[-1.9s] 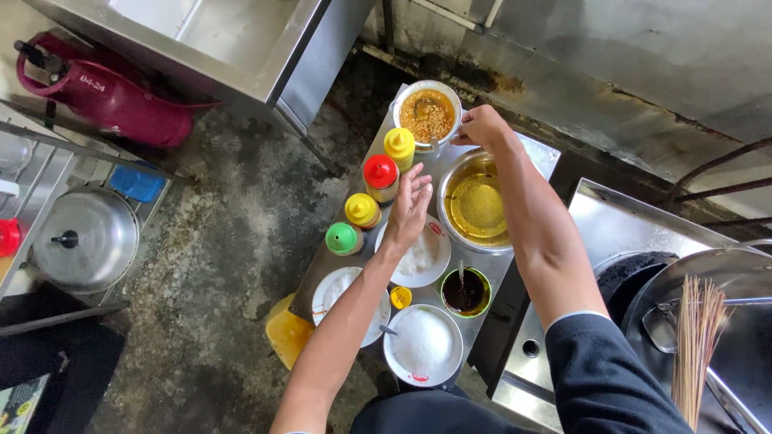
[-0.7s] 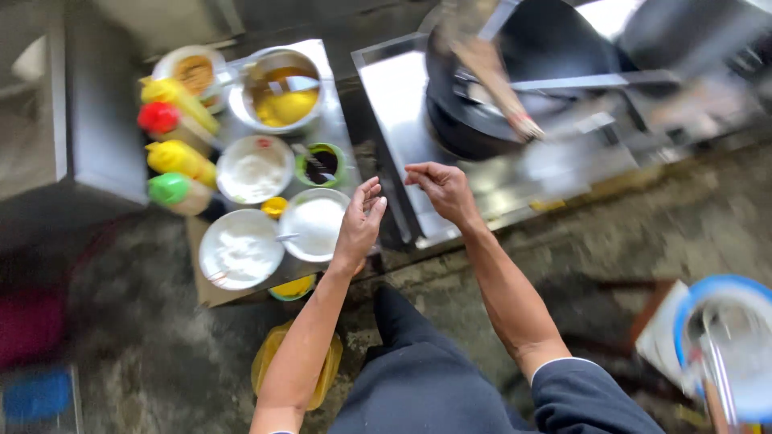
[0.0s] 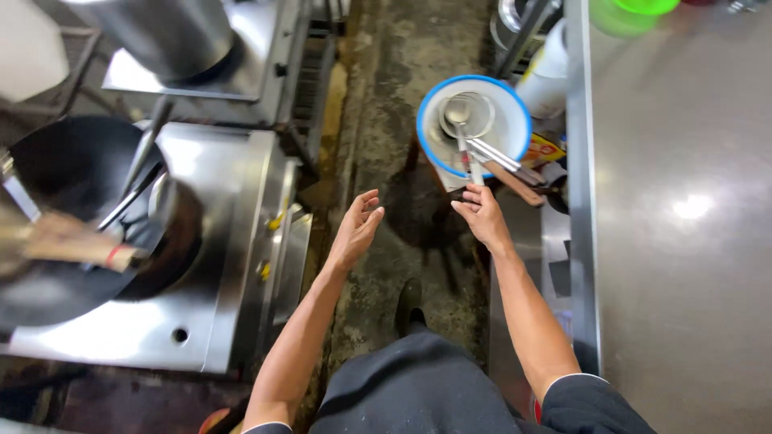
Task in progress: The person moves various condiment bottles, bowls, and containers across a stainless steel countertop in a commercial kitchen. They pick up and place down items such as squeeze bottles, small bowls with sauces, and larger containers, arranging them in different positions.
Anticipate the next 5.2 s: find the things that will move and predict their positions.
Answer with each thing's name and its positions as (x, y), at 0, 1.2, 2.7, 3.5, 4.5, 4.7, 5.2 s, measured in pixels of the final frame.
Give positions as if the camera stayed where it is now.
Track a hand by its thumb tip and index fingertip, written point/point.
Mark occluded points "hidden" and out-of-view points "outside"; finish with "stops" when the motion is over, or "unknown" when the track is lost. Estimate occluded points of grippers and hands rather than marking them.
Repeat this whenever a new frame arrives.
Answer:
blue-rimmed white tub of utensils: (474, 128) (516, 216) (511, 247) stops
white bucket holding sauce bottles: (545, 75) (545, 75) (545, 75) (545, 75) (580, 108) (580, 113) (579, 124)
left hand: (381, 209)/(375, 191) (480, 186)/(479, 172) (507, 186)/(520, 178) (509, 153)/(514, 140) (546, 78)/(548, 79) (545, 84)/(546, 85) (534, 100)/(541, 96)
right hand: (454, 203)/(468, 185) (559, 255)/(567, 261) (574, 280)/(572, 284) (548, 192)/(545, 193) (594, 172)/(589, 166) (595, 173)/(592, 170) (588, 173)/(590, 178)

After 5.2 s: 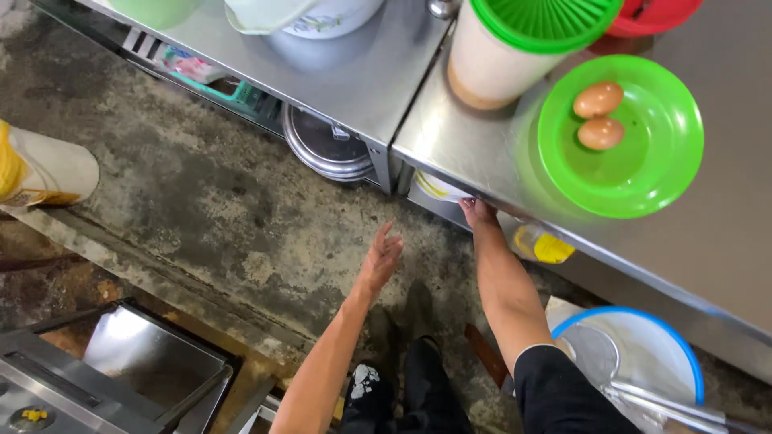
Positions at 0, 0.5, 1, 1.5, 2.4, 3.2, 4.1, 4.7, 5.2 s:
white bucket holding sauce bottles: (439, 188) (440, 213) (443, 238) (448, 243) (357, 272) stops
white round lid with checkered cloths: (444, 186) (450, 206) (450, 231) (451, 239) (347, 272) (344, 278) (378, 302) (601, 338) (723, 278)
left hand: (401, 245)/(390, 223) (399, 208)/(387, 195) (409, 195)/(397, 174) (403, 213)/(397, 202) (312, 295)/(312, 286) (313, 286)/(306, 286) (322, 306)/(316, 296) (480, 302)/(482, 266) (483, 293)/(481, 257)
right hand: (477, 182)/(478, 177) (481, 225)/(479, 229) (483, 260)/(484, 259) (483, 278)/(485, 275) (400, 279)/(401, 262) (386, 259)/(396, 256) (443, 279)/(449, 270) (694, 350)/(695, 335) (769, 334)/(757, 321)

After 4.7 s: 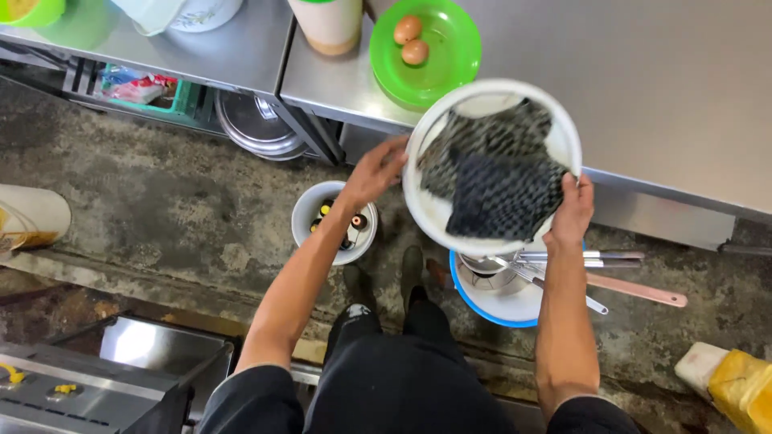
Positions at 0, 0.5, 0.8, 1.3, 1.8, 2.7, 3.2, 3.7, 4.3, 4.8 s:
white round lid with checkered cloths: (492, 168) (566, 112) (570, 112) (575, 97) (599, 89) (599, 89) (561, 100) (536, 135) (468, 187) (355, 225)
left hand: (405, 156)/(406, 139) (402, 144)/(401, 126) (393, 152)/(391, 135) (378, 158)/(374, 141) (328, 185)/(326, 170) (332, 189)/(332, 177) (439, 173)/(441, 159) (468, 141)/(451, 123) (401, 181)/(397, 168) (311, 246)/(302, 236)
right hand: (567, 174)/(569, 167) (618, 155)/(615, 153) (618, 155)/(614, 156) (597, 152)/(608, 151) (541, 169)/(544, 173) (576, 149)/(562, 148) (563, 162)/(598, 164) (555, 197)/(573, 177) (517, 236)/(530, 205) (412, 233)/(409, 212)

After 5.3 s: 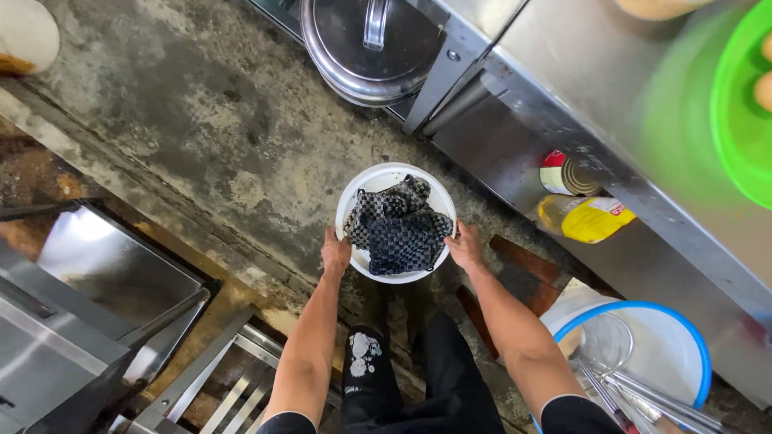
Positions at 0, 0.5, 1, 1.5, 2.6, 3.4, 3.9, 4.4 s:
white bucket holding sauce bottles: (396, 225) (392, 205) (395, 212) (490, 234) (534, 250) hidden hidden hidden
white round lid with checkered cloths: (396, 223) (395, 211) (392, 220) (464, 233) (496, 240) hidden hidden hidden
left hand: (347, 237)/(335, 228) (349, 228)/(340, 216) (342, 223)/(345, 219) (404, 218)/(404, 215) (455, 191)/(455, 193) (457, 191)/(458, 190) (457, 225)/(452, 206) (388, 248)/(377, 199)
right hand: (446, 238)/(453, 217) (441, 225)/(449, 203) (440, 236)/(438, 222) (512, 260)/(511, 251) (548, 254)/(551, 251) (505, 221)/(499, 214) (463, 246)/(463, 253) (442, 239)/(451, 249)

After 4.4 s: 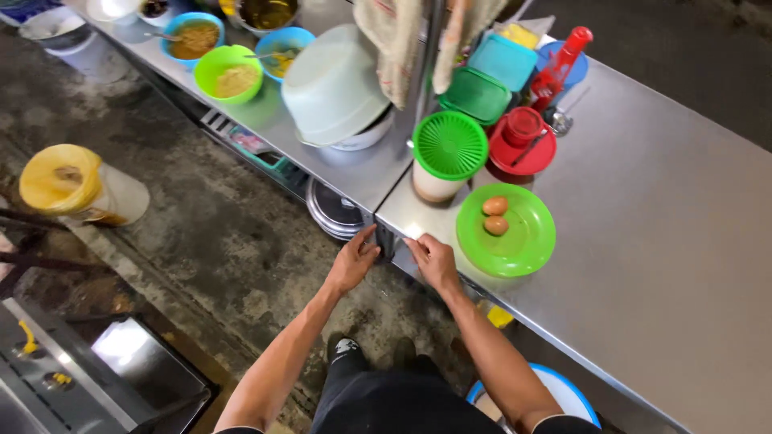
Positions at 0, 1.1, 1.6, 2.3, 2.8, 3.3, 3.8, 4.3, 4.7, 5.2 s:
green bowl of minced garlic: (228, 75) (228, 75) (270, 109) (248, 125) (230, 126) (149, 138) (44, 212) (8, 316) (38, 351) (77, 388)
blue bowl of margarine with spoon: (283, 54) (283, 54) (283, 54) (290, 78) (227, 60) (76, 51) outside outside outside hidden
left hand: (377, 250)/(373, 226) (221, 141)/(219, 131) (253, 122)/(251, 110) (223, 129)/(230, 114) (198, 129)/(207, 115) (119, 146)/(123, 132) (24, 236)/(12, 230) outside (31, 369)/(39, 377) (73, 399)/(80, 399)
right hand: (406, 245)/(413, 254) (271, 120)/(284, 111) (306, 119)/(314, 121) (324, 128)/(326, 124) (284, 120)/(291, 118) (173, 99)/(175, 96) (16, 128)/(18, 130) outside outside (6, 366)/(7, 367)

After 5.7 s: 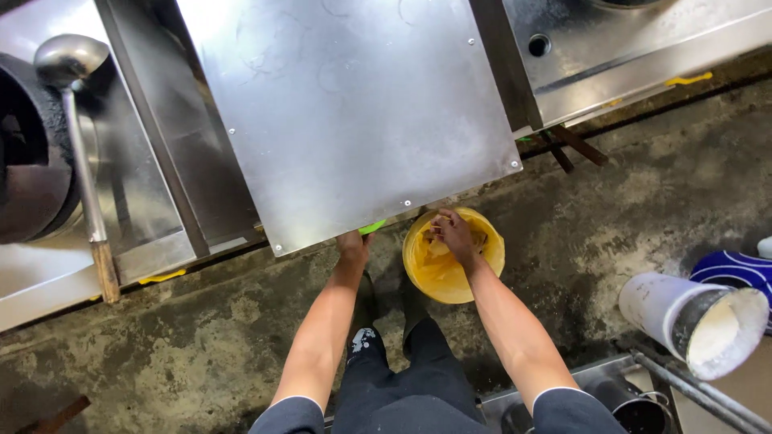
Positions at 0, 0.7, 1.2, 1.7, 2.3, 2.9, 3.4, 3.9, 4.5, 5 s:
green bowl of minced garlic: (372, 225) (393, 199) stops
blue bowl of fried garlic oil with spoon: outside outside outside outside outside outside outside outside outside (434, 326)
left hand: (353, 213)/(353, 215) (394, 229)/(396, 225) (536, 373)/(544, 353) outside outside outside outside outside (569, 398)/(603, 367) (358, 262)/(376, 217)
right hand: (439, 218)/(438, 210) (461, 238)/(461, 228) (600, 393)/(597, 374) outside outside outside outside outside outside/(671, 421) (483, 242)/(467, 225)

